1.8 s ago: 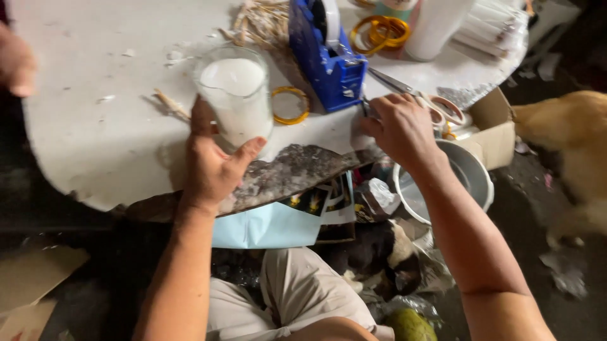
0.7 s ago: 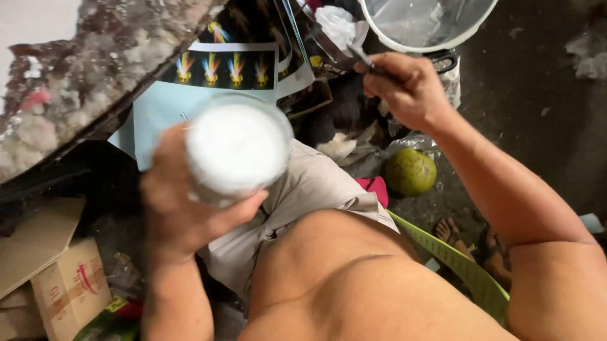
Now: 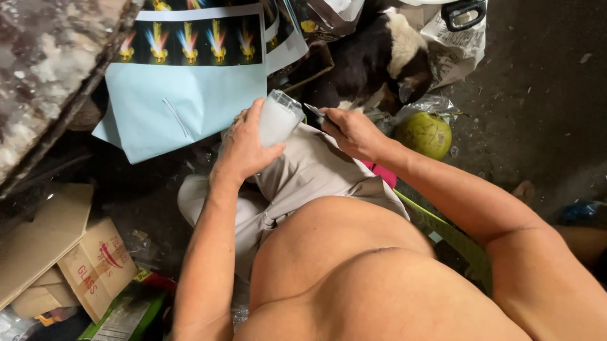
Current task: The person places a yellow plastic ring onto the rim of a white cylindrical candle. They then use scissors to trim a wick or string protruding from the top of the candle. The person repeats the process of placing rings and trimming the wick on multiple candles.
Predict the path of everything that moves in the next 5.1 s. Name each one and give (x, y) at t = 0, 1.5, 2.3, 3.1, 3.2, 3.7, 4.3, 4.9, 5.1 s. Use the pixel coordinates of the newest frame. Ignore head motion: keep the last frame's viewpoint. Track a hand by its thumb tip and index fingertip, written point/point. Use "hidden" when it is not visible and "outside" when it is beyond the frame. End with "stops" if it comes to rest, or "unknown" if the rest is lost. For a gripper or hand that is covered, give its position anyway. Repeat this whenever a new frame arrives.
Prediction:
small dark metal pliers: (320, 115) (308, 120) stops
left hand: (286, 146)/(261, 97) (297, 117)/(271, 105) (300, 116)/(273, 105) (299, 120)/(271, 104) stops
right hand: (320, 124)/(322, 122) (308, 127)/(313, 130) (309, 130)/(322, 132) (309, 130)/(322, 132) (310, 131)/(323, 132) (311, 130)/(326, 132) stops

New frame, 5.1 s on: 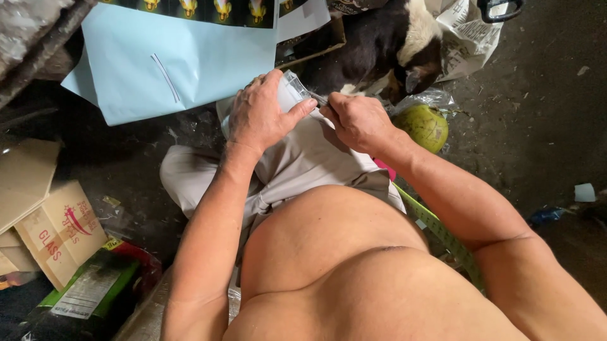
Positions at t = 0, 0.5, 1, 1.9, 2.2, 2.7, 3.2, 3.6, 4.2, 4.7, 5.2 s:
small dark metal pliers: (321, 100) (321, 101) (320, 101) (338, 92) (331, 89) (321, 97) (321, 97) (321, 99) (330, 93) (319, 95) (315, 96)
right hand: (323, 112)/(340, 116) (322, 113)/(338, 117) (321, 114)/(339, 118) (340, 106)/(350, 106) (336, 103)/(344, 103) (325, 107)/(334, 106) (323, 109)/(338, 110) (323, 109)/(342, 113) (333, 105)/(347, 109) (323, 107)/(336, 109) (316, 107)/(332, 109)

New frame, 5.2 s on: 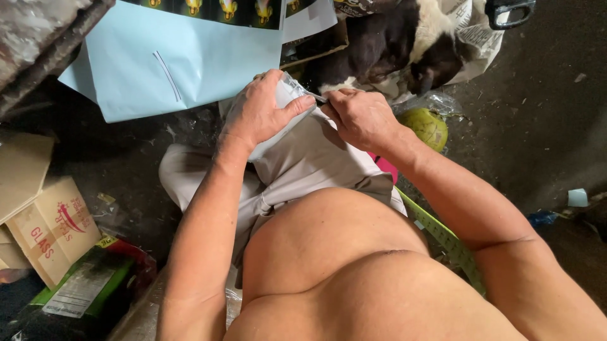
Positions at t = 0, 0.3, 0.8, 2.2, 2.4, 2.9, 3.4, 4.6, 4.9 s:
small dark metal pliers: (321, 98) (320, 97) (325, 100) (320, 99) (318, 98) (321, 98) (347, 81) hidden hidden
left hand: (315, 101)/(285, 80) (315, 101)/(285, 80) (317, 103)/(287, 81) (315, 103)/(286, 83) (314, 101)/(286, 83) (316, 100)/(287, 85) (318, 114)/(285, 84) unknown
right hand: (322, 110)/(337, 111) (321, 110)/(338, 113) (325, 111)/(343, 117) (320, 108)/(338, 113) (318, 107)/(339, 111) (329, 106)/(344, 110) (351, 94)/(363, 93) unknown

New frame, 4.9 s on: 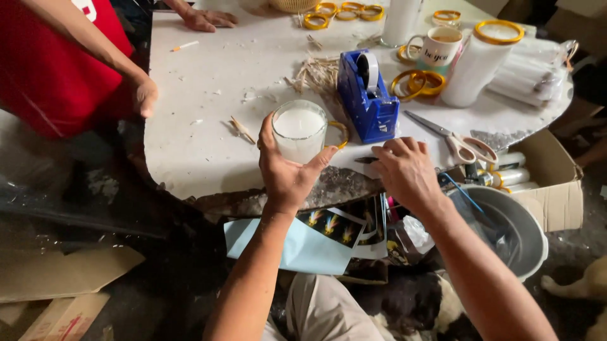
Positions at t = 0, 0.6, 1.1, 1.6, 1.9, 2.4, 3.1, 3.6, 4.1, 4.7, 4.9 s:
yellow plastic ring: (333, 135) (338, 121) (293, 110) (292, 114) (295, 108) (297, 106) (297, 106) (308, 97) (425, 116) (421, 124) (421, 124)
yellow plastic ring: (408, 84) (408, 84) (408, 84) (408, 84) (408, 84) (408, 84) (408, 84) (408, 84) (408, 84) (407, 80) (423, 78)
left hand: (332, 150)/(271, 115) (321, 164)/(274, 122) (324, 140)/(273, 90) (325, 145)/(283, 95) (316, 138)/(285, 90) (314, 138)/(279, 82) (314, 137)/(279, 84) (322, 158)/(295, 114) (320, 157)/(293, 119) (323, 170)/(290, 119) (319, 170)/(290, 122)
right hand: (376, 164)/(372, 152) (341, 138)/(340, 134) (311, 119)/(307, 119) (310, 124)/(304, 126) (325, 115)/(324, 97) (327, 88)/(322, 76) (294, 83)/(301, 85) (317, 111)/(315, 104) (427, 121)/(424, 129) (416, 88)/(415, 86) (432, 76)/(430, 69)

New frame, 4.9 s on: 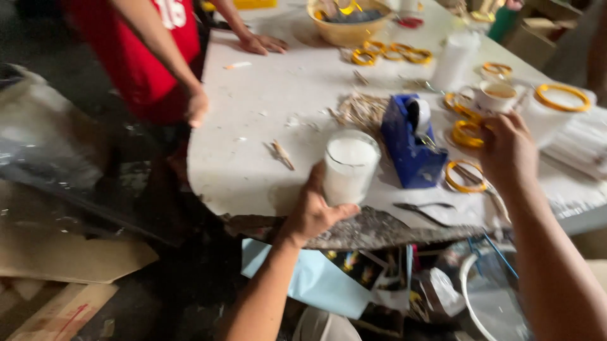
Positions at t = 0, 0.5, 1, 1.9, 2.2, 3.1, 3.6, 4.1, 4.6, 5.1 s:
white candle in glass jar: (349, 170) (344, 221) (339, 238) (327, 242) (329, 248) (341, 257) (345, 264) (324, 243) (320, 240) (307, 238)
yellow plastic ring: (471, 131) (484, 160) (362, 251) (345, 215) (338, 238) (339, 220) (377, 179) (344, 231) (350, 198) (363, 175)
left hand: (356, 209)/(333, 157) (336, 247)/(338, 217) (316, 238)/(338, 232) (293, 245)/(338, 245) (293, 246)/(338, 247) (357, 260)/(347, 255) (350, 272)/(345, 257) (293, 248)/(337, 242) (293, 247)/(330, 240) (277, 246)/(331, 247)
right hand: (481, 130)/(480, 123) (507, 176)/(519, 148) (373, 279)/(381, 218) (355, 241)/(365, 193) (344, 272)/(347, 210) (369, 190)/(382, 151) (374, 198)/(385, 160) (361, 252)/(366, 205) (354, 229)/(369, 186) (355, 212)/(370, 172)

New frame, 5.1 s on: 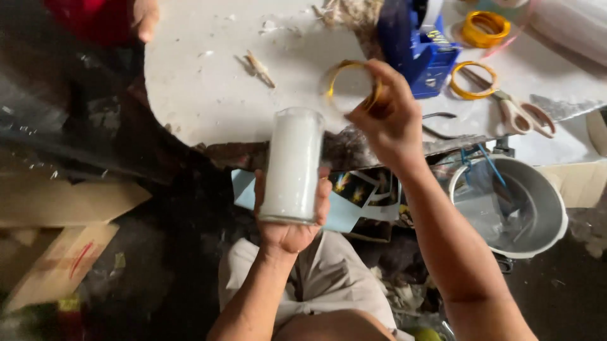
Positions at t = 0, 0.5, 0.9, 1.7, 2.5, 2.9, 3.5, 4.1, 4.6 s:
white candle in glass jar: (292, 167) (293, 169) (303, 172) (355, 85) (361, 94) (362, 96) (360, 87) (370, 77) (370, 77)
yellow plastic ring: (353, 88) (313, 161) (374, 63) (425, 33) (366, 52) (370, 52) (376, 43) stops
left hand: (260, 178)/(319, 174) (260, 178)/(318, 175) (267, 177)/(318, 184) (379, 120)/(333, 62) (384, 89)/(348, 25) (383, 85)/(348, 28) (371, 80)/(349, 20) (373, 110)/(357, 75) (455, 74)/(456, 74)
right hand: (344, 134)/(361, 83) (331, 177)/(343, 109) (372, 92)/(403, 43) (442, 26)/outside (377, 38)/(364, 23) (380, 35)/(366, 22) (386, 65)/(395, 22) (469, 26)/outside (509, 77)/(551, 42)

